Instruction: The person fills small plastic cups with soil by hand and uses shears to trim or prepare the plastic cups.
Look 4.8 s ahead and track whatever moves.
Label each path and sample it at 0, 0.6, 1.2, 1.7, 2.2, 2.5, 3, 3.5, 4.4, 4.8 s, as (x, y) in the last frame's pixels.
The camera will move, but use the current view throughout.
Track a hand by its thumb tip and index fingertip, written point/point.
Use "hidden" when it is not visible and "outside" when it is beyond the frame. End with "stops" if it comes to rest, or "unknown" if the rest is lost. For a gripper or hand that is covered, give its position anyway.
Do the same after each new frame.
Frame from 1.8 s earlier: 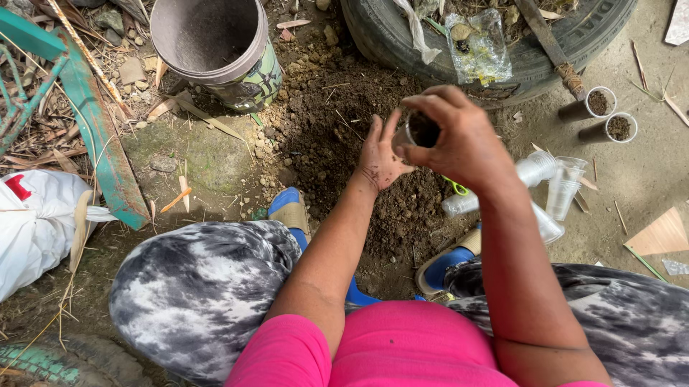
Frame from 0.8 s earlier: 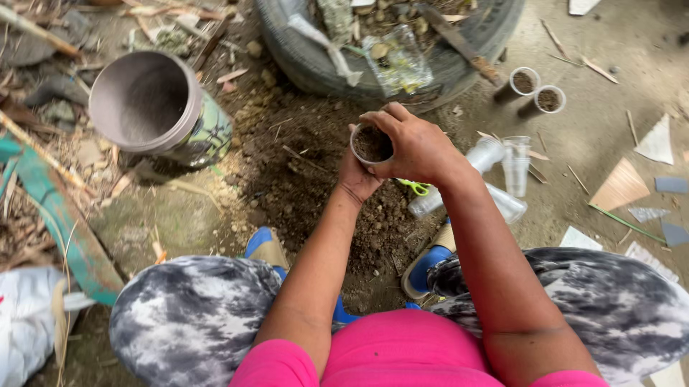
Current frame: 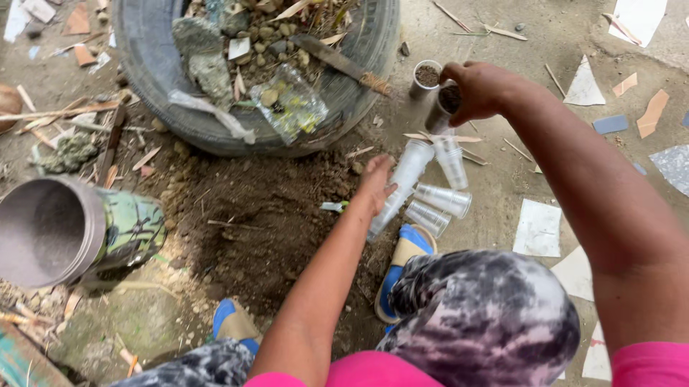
soil-filled plastic cup: (445, 106) (482, 94) (466, 95) (471, 89) (473, 98) stops
clear plastic cup: (451, 163) (449, 161) (448, 168) (454, 155) (422, 153) (344, 171) (303, 230) (287, 236) (271, 247) (266, 246)
left hand: (391, 160)/(387, 155) (443, 132)/(453, 112) (444, 151)/(446, 140) (435, 144)/(447, 135) (413, 151)/(415, 135) (326, 167)/(323, 151) (292, 219)/(292, 214) (277, 229)/(280, 222) (262, 233)/(264, 220) (263, 232)/(264, 220)
right hand: (456, 125)/(442, 82) (479, 114)/(486, 80) (460, 113)/(468, 80) (461, 107)/(481, 69) (418, 171)/(418, 119) (396, 204)/(392, 166) (389, 191)/(386, 158) (281, 246)/(289, 220) (345, 214)/(344, 202) (352, 220)/(351, 205)

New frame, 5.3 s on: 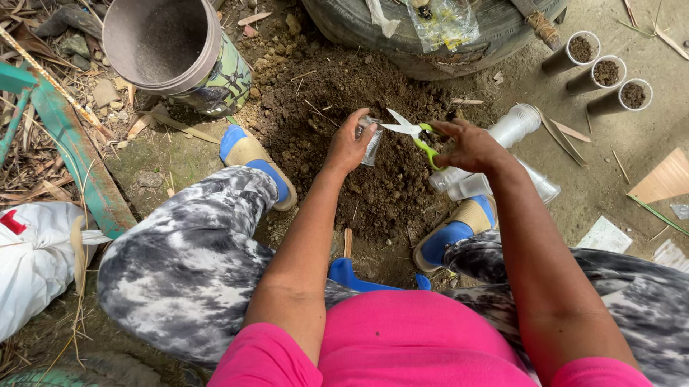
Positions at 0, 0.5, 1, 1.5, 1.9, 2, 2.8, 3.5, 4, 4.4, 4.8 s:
clear plastic cup: (369, 142) (374, 140) (374, 139) (377, 136) (378, 135) (380, 135) (376, 124) (400, 127) (397, 125) (375, 107) (378, 111)
green-handled scissors: (416, 132) (406, 128) (406, 130) (404, 126) (401, 123) (403, 123) (425, 109) (430, 78) (427, 74) (419, 103) (419, 106)
left hand: (374, 127)/(367, 108) (380, 126)/(374, 104) (379, 128)/(380, 106) (379, 123)/(375, 102) (378, 119)/(375, 102) (381, 117)/(378, 100) (383, 120)/(376, 102) (404, 134)/(402, 114) (405, 125)/(400, 107) (381, 104)/(378, 89) (386, 107)/(384, 96)
right hand: (433, 168)/(428, 122) (423, 163)/(422, 114) (424, 162)/(420, 118) (421, 159)/(420, 116) (419, 154)/(419, 116) (416, 152)/(417, 116) (432, 142)/(429, 114) (416, 117)/(436, 81) (414, 113)/(435, 76) (443, 140)/(439, 93) (443, 147)/(437, 93)

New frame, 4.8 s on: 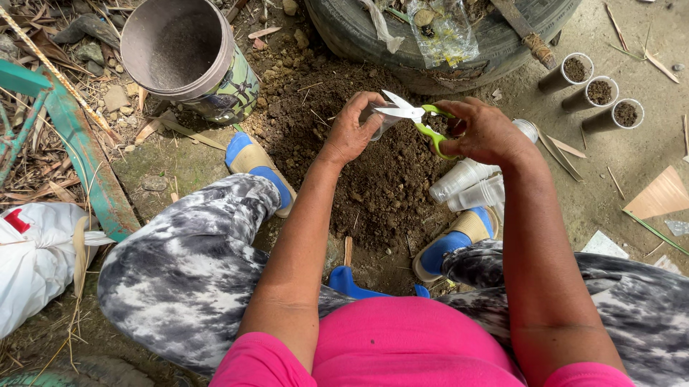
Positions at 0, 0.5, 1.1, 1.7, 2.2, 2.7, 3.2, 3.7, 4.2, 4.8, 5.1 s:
clear plastic cup: (378, 120) (379, 120) (376, 119) (379, 119) (371, 114) (414, 127) (418, 135) (419, 124) (402, 120) (381, 96) (381, 97)
green-handled scissors: (418, 115) (418, 115) (415, 116) (409, 113) (414, 109) (439, 83) (436, 78) (427, 77) (422, 78) (413, 104) (415, 104)
left hand: (385, 116)/(384, 106) (385, 113)/(384, 105) (382, 110)/(380, 97) (380, 109)/(379, 101) (363, 105)/(358, 102) (409, 120)/(391, 94) (411, 128)/(413, 100) (421, 137)/(415, 98) (400, 116)/(398, 108) (377, 100)/(376, 93) (379, 100)/(380, 92)
right hand: (440, 155)/(435, 104) (439, 154)/(435, 106) (427, 148)/(430, 106) (420, 145)/(424, 109) (420, 144)/(429, 105) (430, 113)/(447, 86) (441, 116)/(453, 81) (426, 116)/(443, 73) (424, 116)/(434, 72) (436, 138)/(430, 92) (436, 139)/(430, 96)

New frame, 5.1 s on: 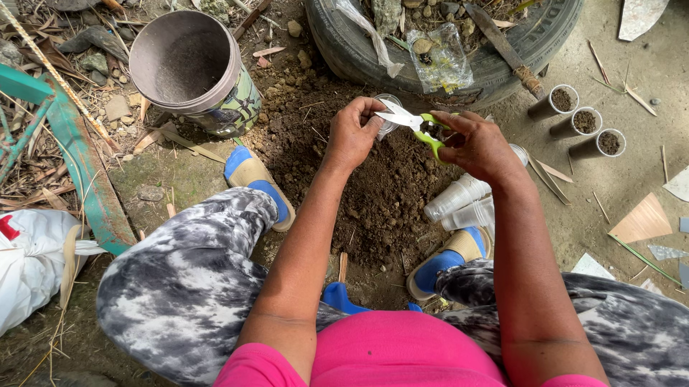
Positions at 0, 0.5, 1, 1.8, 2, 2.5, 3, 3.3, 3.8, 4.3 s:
clear plastic cup: (384, 115) (386, 120) (386, 121) (390, 117) (389, 115) (389, 113) (385, 113) (387, 111) (403, 115) (397, 120)
green-handled scissors: (417, 124) (418, 126) (418, 128) (418, 131) (418, 128) (414, 124) (409, 125) (413, 117) (440, 113) (446, 104)
left hand: (383, 118)/(384, 111) (383, 122)/(384, 115) (384, 120)/(377, 107) (389, 122)/(373, 91) (388, 120)/(372, 91) (387, 116)/(369, 96) (384, 114)/(367, 96) (384, 113)/(367, 94) (405, 123)/(401, 92) (409, 118)/(389, 70)
right hand: (436, 158)/(432, 117) (437, 155)/(433, 119) (438, 156)/(434, 119) (435, 165)/(430, 121) (432, 163)/(431, 119) (424, 159)/(431, 115) (415, 158)/(423, 121) (412, 150)/(420, 119) (423, 127)/(433, 119) (425, 122)/(431, 110)

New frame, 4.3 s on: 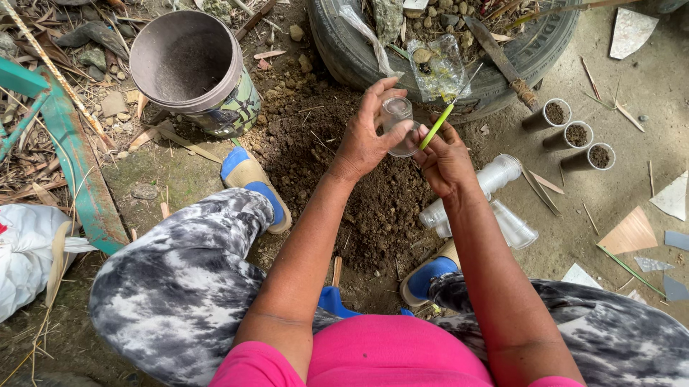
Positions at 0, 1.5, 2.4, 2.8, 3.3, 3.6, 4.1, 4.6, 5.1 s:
clear plastic cup: (399, 126) (385, 141) (386, 147) (384, 149) (384, 148) (385, 146) (383, 144) (379, 142) (359, 136)
green-handled scissors: (447, 112) (432, 122) (436, 132) (434, 132) (435, 128) (431, 125) (425, 121) (408, 129) (431, 176)
left hand: (412, 125)/(394, 77) (399, 123)/(401, 86) (409, 131)/(402, 75) (408, 134)/(399, 73) (405, 133)/(396, 68) (406, 128)/(393, 68) (403, 122)/(387, 65) (394, 121)/(378, 73) (336, 113)/(352, 111)
right hand: (426, 129)/(431, 118) (458, 166)/(451, 108) (463, 174)/(453, 113) (459, 176)/(449, 114) (459, 169)/(451, 112) (453, 165)/(452, 108) (438, 157)/(445, 105) (405, 159)/(413, 126) (433, 192)/(441, 189)

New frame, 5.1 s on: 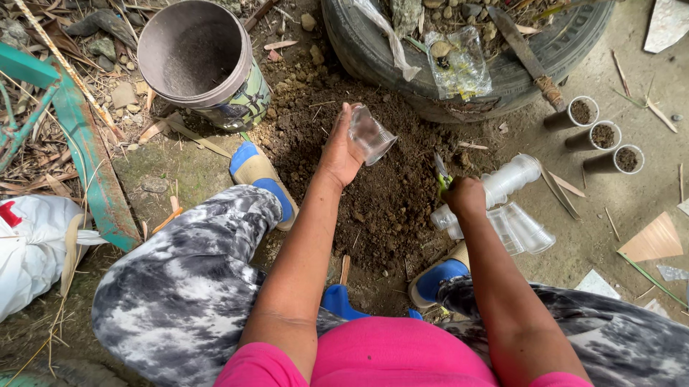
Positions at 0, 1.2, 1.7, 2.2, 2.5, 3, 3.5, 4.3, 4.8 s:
clear plastic cup: (370, 135) (374, 150) (381, 159) (334, 146) (329, 159) (343, 194) (347, 193) (375, 175) (378, 173)
green-handled scissors: (442, 175) (437, 193) stops
left hand: (347, 111)/(363, 109) (351, 128)/(358, 137) (349, 129)/(364, 140) (305, 138)/(320, 139) (305, 149)/(317, 150) (325, 168)/(335, 172) (336, 163)/(348, 169) (347, 164)/(368, 165) (366, 157)/(380, 163)
right hand: (444, 192)/(453, 189) (405, 153)/(414, 151) (368, 180)/(363, 153) (398, 191)/(416, 187) (386, 200)/(412, 224) (368, 143)/(397, 164) (378, 153)/(380, 156) (399, 130)/(392, 143) (391, 139)/(394, 162)

